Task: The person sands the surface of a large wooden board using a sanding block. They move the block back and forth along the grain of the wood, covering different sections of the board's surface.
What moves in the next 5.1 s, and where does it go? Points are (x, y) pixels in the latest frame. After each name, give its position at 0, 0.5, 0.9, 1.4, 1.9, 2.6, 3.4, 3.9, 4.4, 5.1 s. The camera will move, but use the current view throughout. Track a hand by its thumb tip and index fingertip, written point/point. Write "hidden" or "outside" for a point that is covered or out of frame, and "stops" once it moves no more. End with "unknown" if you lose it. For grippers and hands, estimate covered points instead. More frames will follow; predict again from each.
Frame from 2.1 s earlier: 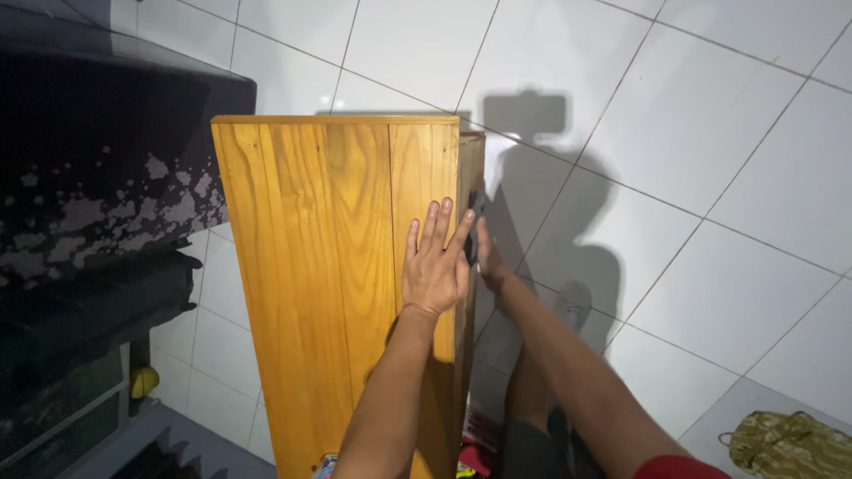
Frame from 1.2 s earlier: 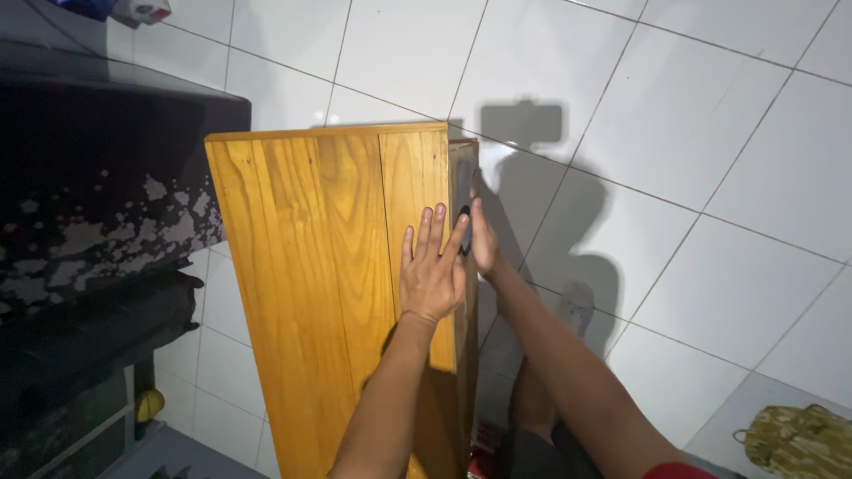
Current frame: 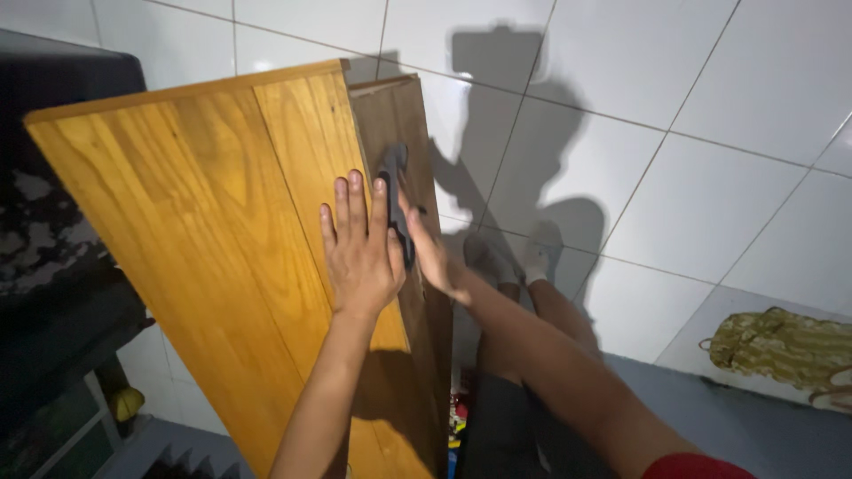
dark gray sanding pad: (395, 200) (408, 152) (419, 194) (408, 142) (418, 145) (404, 128) (423, 184) (407, 131) (419, 185) (410, 129)
left hand: (388, 234)/(376, 183) (410, 233)/(396, 192) (431, 227)/(413, 193) (427, 215)/(420, 160) (430, 195)/(413, 153) (429, 197)/(423, 150) (419, 223)/(422, 176) (411, 196)/(408, 147) stops
right hand: (412, 210)/(395, 181) (416, 153)/(408, 133) (414, 227)/(421, 187) (403, 219)/(412, 173) (410, 190)/(416, 161) (396, 191)/(391, 158) (418, 221)/(415, 194) (404, 162)/(407, 131) (421, 203)/(417, 179) (410, 158)/(410, 130)

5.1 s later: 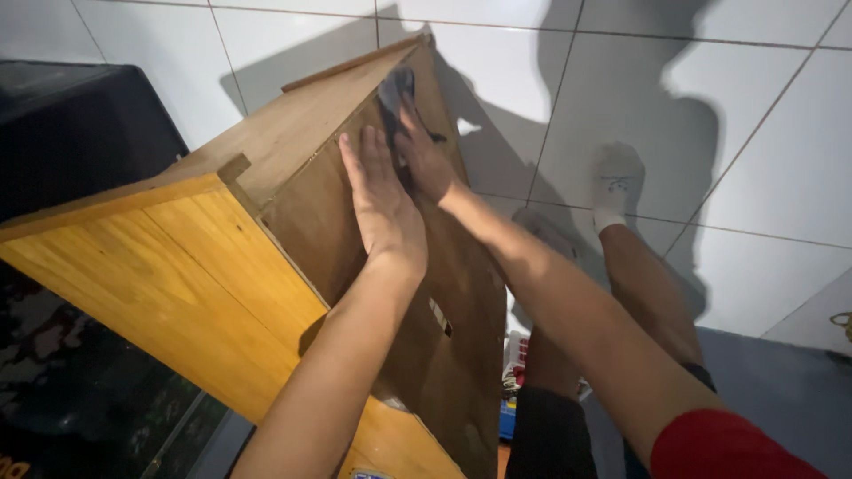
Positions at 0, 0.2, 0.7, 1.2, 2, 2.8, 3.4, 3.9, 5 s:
dark gray sanding pad: (395, 98) (405, 84) (432, 141) (417, 155) (418, 168) (409, 76) (436, 138) (427, 107) (445, 145)
left hand: (389, 208)/(385, 148) (392, 217)/(384, 162) (394, 216)/(382, 161) (404, 209)/(393, 151) (407, 203)/(393, 155) (417, 166)/(405, 126) (421, 166)/(407, 129) (418, 171)/(411, 136) (430, 191)/(419, 159)
right hand: (400, 139)/(396, 100) (406, 116)/(409, 83) (432, 160)/(435, 134) (418, 194)/(419, 162) (417, 208)/(418, 173) (411, 103)/(411, 76) (432, 163)/(438, 137) (425, 140)/(426, 110) (442, 160)/(446, 137)

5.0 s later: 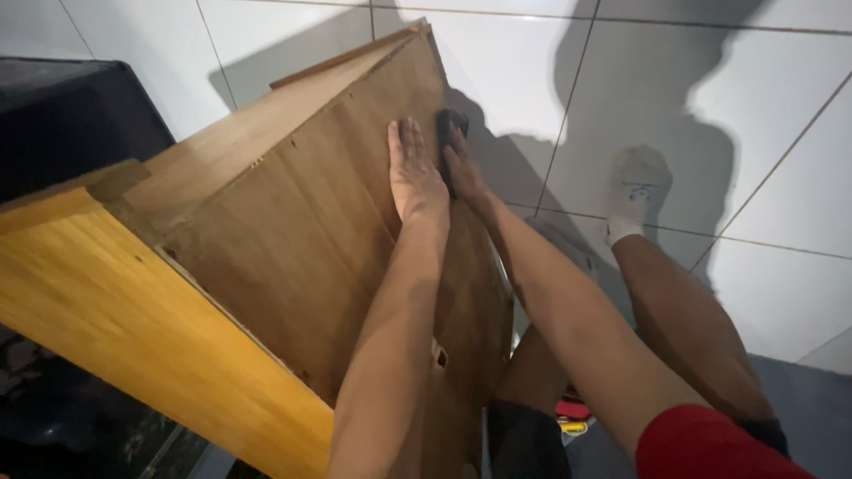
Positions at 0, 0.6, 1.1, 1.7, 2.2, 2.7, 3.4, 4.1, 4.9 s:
dark gray sanding pad: (451, 133) (448, 202) (403, 182) (415, 229) (369, 176) (359, 210) (340, 272) (338, 222) (292, 208)
left hand: (433, 178)/(421, 143) (438, 228)/(421, 192) (402, 289)/(387, 224) (384, 320)/(372, 262) (363, 345)/(327, 273) (346, 349)/(311, 274) (321, 349)/(255, 283) (314, 345)/(249, 277) (262, 328)/(205, 257)
right hand: (448, 150)/(453, 125) (445, 227)/(450, 204) (407, 235)/(410, 195) (401, 273)/(411, 229) (366, 266)/(366, 218) (356, 347)/(360, 289) (347, 339)/(349, 279) (339, 288)/(339, 222) (307, 261)/(309, 196)

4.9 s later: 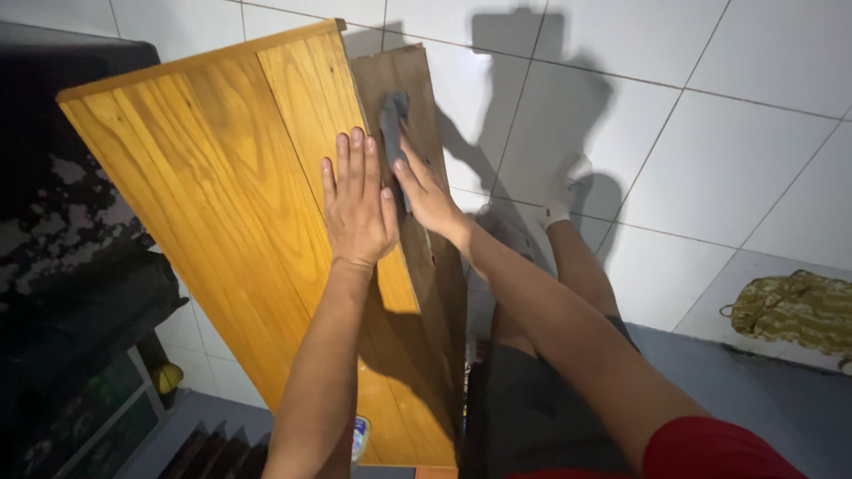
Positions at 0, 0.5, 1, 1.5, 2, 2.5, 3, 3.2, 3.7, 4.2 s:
dark gray sanding pad: (393, 136) (389, 149) (390, 106) (397, 157) (380, 83) (398, 90) (404, 162) (389, 110) (411, 170) (422, 181)
left hand: (384, 188)/(366, 138) (394, 192)/(369, 141) (393, 195)/(374, 144) (395, 174)/(372, 118) (399, 177)/(382, 122) (399, 179)/(383, 124) (394, 172)/(378, 118) (393, 171)/(378, 116) (388, 167)/(369, 109) (389, 190)/(358, 152)
right hand: (400, 165)/(399, 133) (400, 188)/(394, 148) (397, 127)/(396, 98) (403, 197)/(399, 160) (397, 120)/(389, 78) (406, 106)/(405, 79) (410, 199)/(405, 163) (396, 149)/(397, 108) (412, 182)/(410, 150) (425, 191)/(425, 157)

